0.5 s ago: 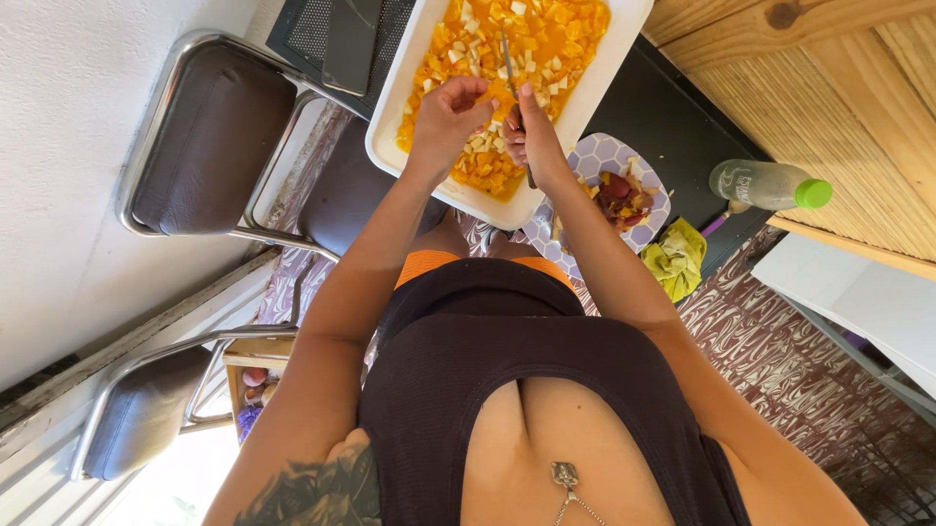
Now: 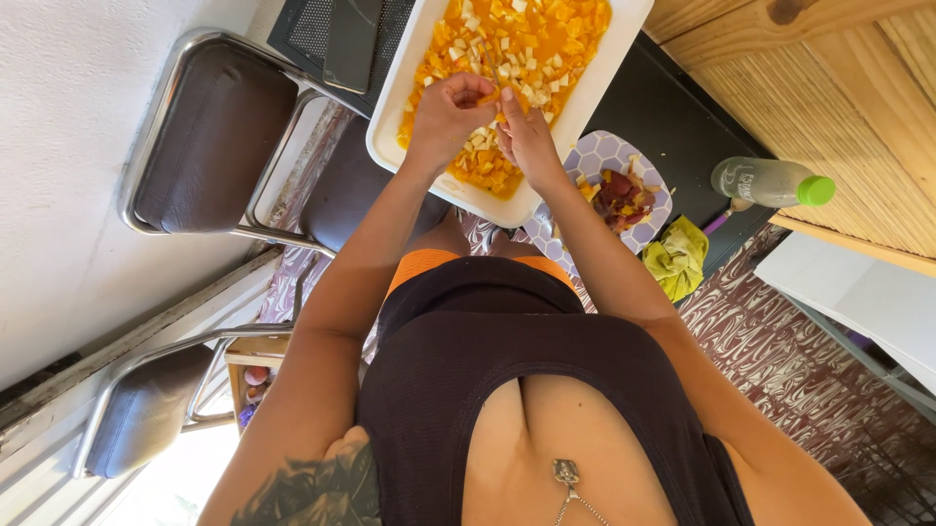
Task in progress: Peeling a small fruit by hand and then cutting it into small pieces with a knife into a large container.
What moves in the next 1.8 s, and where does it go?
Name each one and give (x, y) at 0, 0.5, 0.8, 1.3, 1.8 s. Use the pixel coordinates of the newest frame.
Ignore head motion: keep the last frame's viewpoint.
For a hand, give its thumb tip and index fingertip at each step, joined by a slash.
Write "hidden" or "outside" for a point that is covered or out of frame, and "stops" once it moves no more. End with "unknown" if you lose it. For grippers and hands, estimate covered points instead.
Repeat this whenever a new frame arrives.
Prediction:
orange fruit slice: (488, 99) (488, 93) (490, 102) (480, 76) hidden
left hand: (496, 104)/(494, 97) (492, 105)/(487, 95) (508, 111)/(500, 92) (494, 82)/(495, 61) (484, 120)/(493, 89)
right hand: (503, 90)/(498, 129) (493, 98)/(496, 133) (511, 86)/(508, 141) (523, 68)/(519, 123) (569, 140)/(578, 129)

